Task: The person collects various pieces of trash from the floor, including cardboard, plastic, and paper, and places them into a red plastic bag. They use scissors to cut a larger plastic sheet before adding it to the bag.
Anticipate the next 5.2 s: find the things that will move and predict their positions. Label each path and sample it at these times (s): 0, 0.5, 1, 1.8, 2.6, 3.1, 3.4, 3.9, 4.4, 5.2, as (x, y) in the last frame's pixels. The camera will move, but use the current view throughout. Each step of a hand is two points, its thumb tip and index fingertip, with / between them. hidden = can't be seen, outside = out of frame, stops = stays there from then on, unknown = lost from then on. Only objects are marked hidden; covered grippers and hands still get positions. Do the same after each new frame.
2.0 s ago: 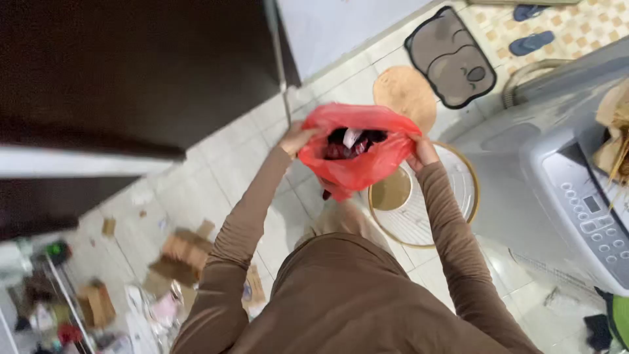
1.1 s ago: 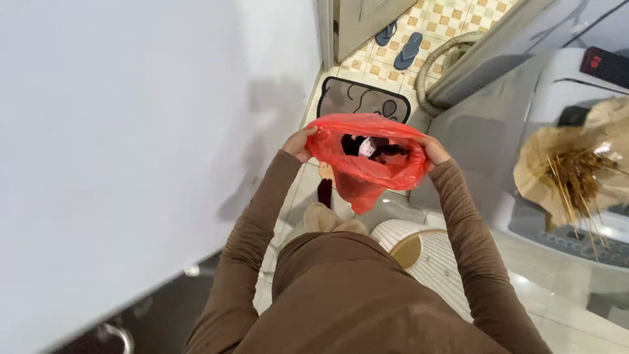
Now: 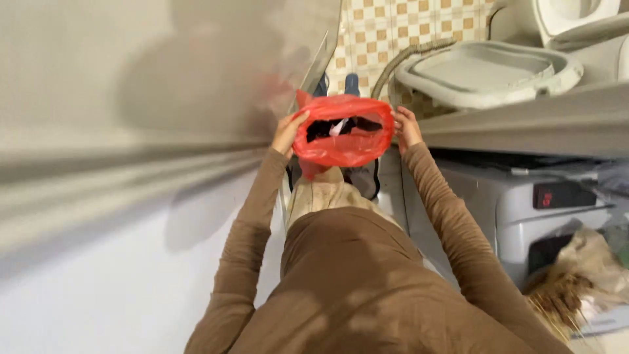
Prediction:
red plastic bag: (342, 133) (346, 84) (365, 15) outside outside outside outside outside outside outside
grey bathroom door: (226, 69) (226, 69) outside (323, 242) stops
crumpled white printed wrapper: hidden hidden hidden outside outside outside (273, 8) outside outside outside
left hand: (307, 111)/(307, 111) (326, 45)/(330, 42) outside outside outside outside outside outside outside outside
right hand: (391, 111)/(398, 108) outside outside outside outside outside outside outside outside outside

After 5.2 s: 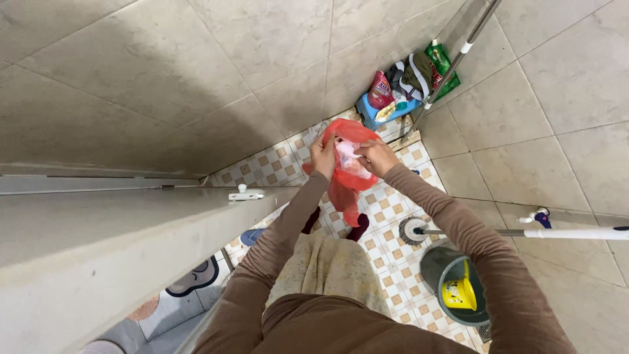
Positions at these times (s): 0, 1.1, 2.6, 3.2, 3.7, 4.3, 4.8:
red plastic bag: (348, 162) (363, 156) (318, 171) (318, 174) (330, 167) (364, 157) (378, 158)
crumpled white printed wrapper: (350, 157) (364, 149) (316, 168) (315, 171) (325, 164) hidden hidden
crumpled white diaper: (317, 137) (317, 137) (317, 137) (315, 142) (350, 134) (366, 142) (389, 151)
left hand: (333, 134)/(335, 128) (322, 144)/(321, 143) (304, 181)/(305, 175) (304, 178)/(304, 173) (312, 166)/(312, 163) (340, 143)/(339, 136) (356, 127)/(361, 125)
right hand: (358, 159)/(355, 156) (402, 163)/(401, 163) (324, 140)/(326, 127) (315, 142)/(315, 137) (357, 137)/(361, 130) (374, 146)/(379, 144) (403, 161)/(421, 154)

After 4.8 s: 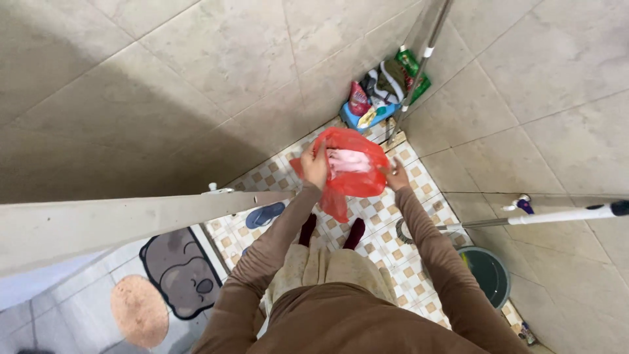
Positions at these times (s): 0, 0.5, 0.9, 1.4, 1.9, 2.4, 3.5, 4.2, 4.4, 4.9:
red plastic bag: (346, 167) (348, 177) (341, 209) (296, 232) (192, 269) (71, 332) outside outside outside outside
grey bathroom door: (118, 226) (118, 226) (146, 219) (195, 91) (195, 91) (195, 91) hidden hidden hidden hidden
crumpled white diaper: (348, 161) (345, 168) (328, 205) (293, 233) (181, 278) (67, 347) outside hidden hidden hidden
left hand: (323, 142)/(327, 140) (300, 152)/(305, 151) (278, 210)/(255, 214) (250, 229)/(253, 231) (145, 292)/(154, 286) outside outside outside outside outside
right hand: (377, 166)/(394, 157) (395, 158)/(395, 153) (389, 176)/(385, 167) (328, 210)/(325, 204) (197, 232)/(191, 228) (58, 296)/(49, 296) outside outside outside outside

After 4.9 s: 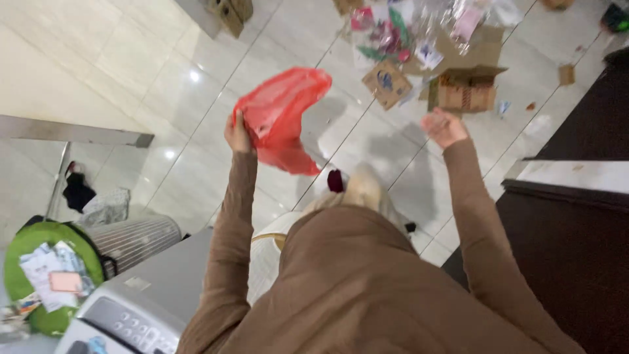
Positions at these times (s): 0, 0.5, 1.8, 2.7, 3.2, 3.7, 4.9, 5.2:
red plastic bag: (281, 116) (276, 4) outside outside outside outside outside outside
clear plastic wrapper: (385, 41) (385, 41) (385, 41) (378, 26) outside outside outside hidden
left hand: (237, 109)/(242, 112) outside outside outside outside outside outside outside
right hand: (441, 110)/(436, 107) (445, 52)/(440, 56) (350, 42)/(349, 46) (382, 37)/(378, 44) outside outside outside outside

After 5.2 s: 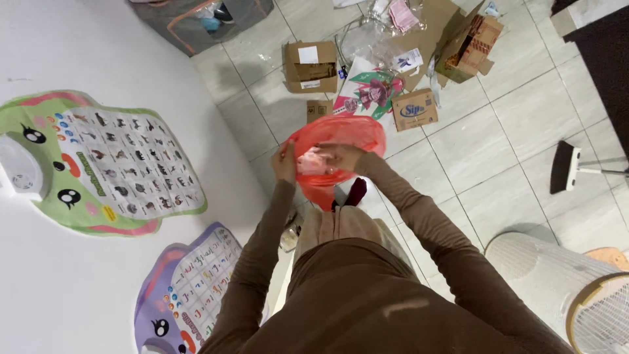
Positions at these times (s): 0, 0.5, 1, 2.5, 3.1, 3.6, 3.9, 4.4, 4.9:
red plastic bag: (336, 152) (287, 144) (290, 130) (323, 116) (344, 89) (325, 117) (336, 137) (328, 150) (337, 146)
pink and green cartoon plastic kite: (367, 90) (367, 90) (367, 90) (437, 67) (489, 37) (408, 82) (407, 78) (414, 111) (428, 142)
left hand: (290, 140)/(290, 139) (250, 142)/(252, 143) (258, 132)/(258, 132) (289, 116)/(291, 108) (312, 56)/(317, 58) (362, 41)/(357, 59) (364, 72)/(363, 74) (364, 97)/(368, 97) (390, 118)/(394, 117)
right hand: (325, 165)/(313, 154) (410, 122)/(410, 119) (394, 136)/(399, 136) (465, 92)/(470, 80) (562, 71)/(569, 54) (481, 76)/(478, 61) (470, 75)/(471, 51) (444, 80)/(453, 54) (454, 84)/(457, 79)

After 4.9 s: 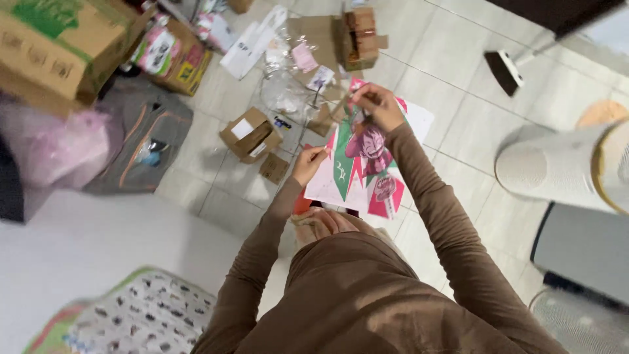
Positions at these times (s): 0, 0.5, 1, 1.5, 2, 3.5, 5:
red plastic bag: (302, 204) (419, 190) (546, 222) (618, 261) outside outside outside
pink and green cartoon plastic kite: (366, 157) (485, 193) (603, 257) outside outside outside outside
left hand: (327, 152)/(330, 149) (441, 158)/(439, 150) (584, 190)/(581, 193) outside outside outside outside
right hand: (351, 101)/(351, 96) (494, 163)/(496, 157) (628, 207)/(628, 206) outside outside outside outside

